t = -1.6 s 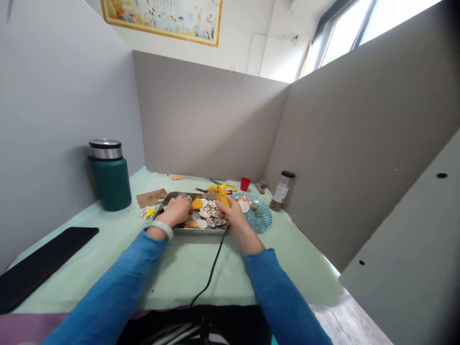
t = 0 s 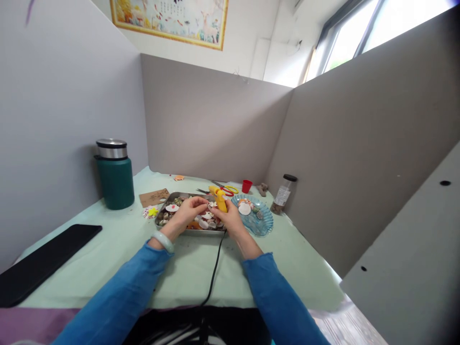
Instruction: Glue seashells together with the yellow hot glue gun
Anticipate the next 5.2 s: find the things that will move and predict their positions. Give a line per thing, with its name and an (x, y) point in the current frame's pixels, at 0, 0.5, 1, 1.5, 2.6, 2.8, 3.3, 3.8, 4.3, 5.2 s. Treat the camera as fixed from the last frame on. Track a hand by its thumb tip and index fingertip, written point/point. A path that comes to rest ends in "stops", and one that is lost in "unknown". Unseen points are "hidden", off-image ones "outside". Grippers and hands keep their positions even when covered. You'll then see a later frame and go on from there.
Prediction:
small white and gray seashell: (207, 204) (209, 206) (209, 205) (201, 198) (195, 196) stops
left hand: (211, 207)/(208, 205) (212, 209)/(208, 208) (211, 210)/(209, 206) (204, 201)/(201, 200) (198, 197)/(197, 197) (197, 196)/(196, 199) stops
right hand: (211, 209)/(216, 202) (211, 210)/(218, 199) (211, 209)/(218, 199) (218, 202)/(219, 201) (217, 205)/(213, 211) (215, 207)/(212, 214) stops

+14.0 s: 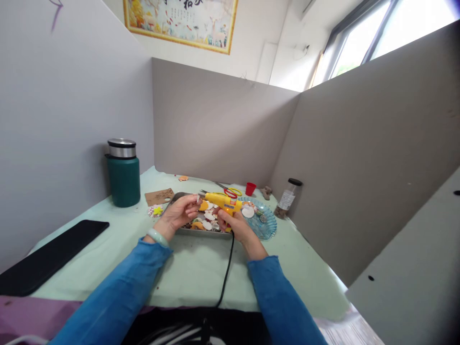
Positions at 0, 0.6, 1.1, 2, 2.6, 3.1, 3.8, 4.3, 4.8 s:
yellow hot glue gun: (225, 201) (223, 203) (223, 203) (213, 212) (207, 219) stops
small white and gray seashell: (198, 199) (198, 201) (197, 199) (191, 194) (189, 194) (196, 196) (203, 199) (205, 201) (207, 202)
left hand: (200, 198)/(197, 201) (200, 198)/(197, 201) (199, 197)/(196, 199) (193, 193)/(189, 197) (193, 193)/(188, 196) (199, 195)/(196, 200) (204, 201)/(201, 201) (206, 202)/(203, 203) (207, 203)/(204, 204)
right hand: (219, 210)/(216, 215) (218, 211)/(216, 216) (218, 212)/(215, 215) (212, 220)/(217, 214) (197, 214)/(195, 213) (202, 210)/(200, 203) (208, 206)/(207, 200) stops

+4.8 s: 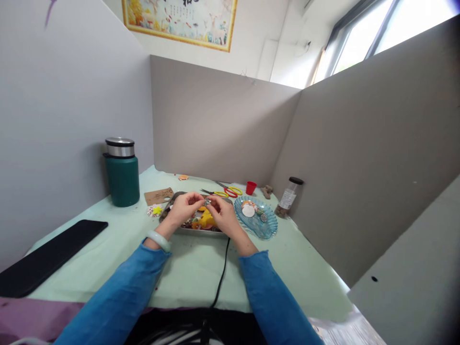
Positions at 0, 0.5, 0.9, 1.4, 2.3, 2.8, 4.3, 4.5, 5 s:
right hand: (208, 206)/(206, 200) (210, 203)/(211, 197) (211, 203)/(213, 192) (213, 202)/(212, 204) (213, 203)/(208, 203) (213, 203)/(208, 204) (211, 205)/(210, 198) stops

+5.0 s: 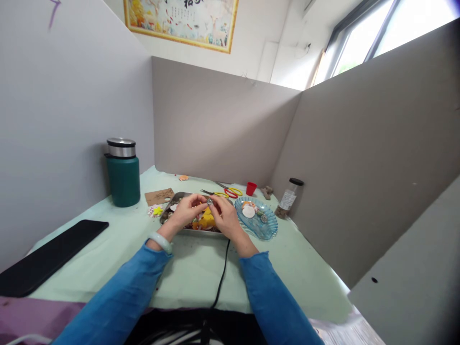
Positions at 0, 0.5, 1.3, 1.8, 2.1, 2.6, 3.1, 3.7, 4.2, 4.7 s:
yellow hot glue gun: (208, 218) (208, 218) (208, 218) (208, 218) (208, 218) (208, 218) (208, 218) (208, 218) (220, 201) (228, 198)
left hand: (210, 205)/(206, 203) (209, 204)/(204, 202) (207, 204)/(203, 203) (207, 206)/(204, 204) (208, 203)/(206, 204) (208, 201)/(206, 200) (205, 199)/(202, 201) (193, 192)/(191, 200) (195, 212)/(197, 213) (195, 218)/(197, 219)
right hand: (212, 206)/(208, 198) (210, 206)/(208, 199) (210, 206)/(206, 200) (209, 208)/(206, 202) (210, 207)/(207, 201) (217, 203)/(217, 197) (259, 207)/(256, 207) (215, 218)/(217, 217) (223, 207)/(221, 202) (222, 202)/(226, 205)

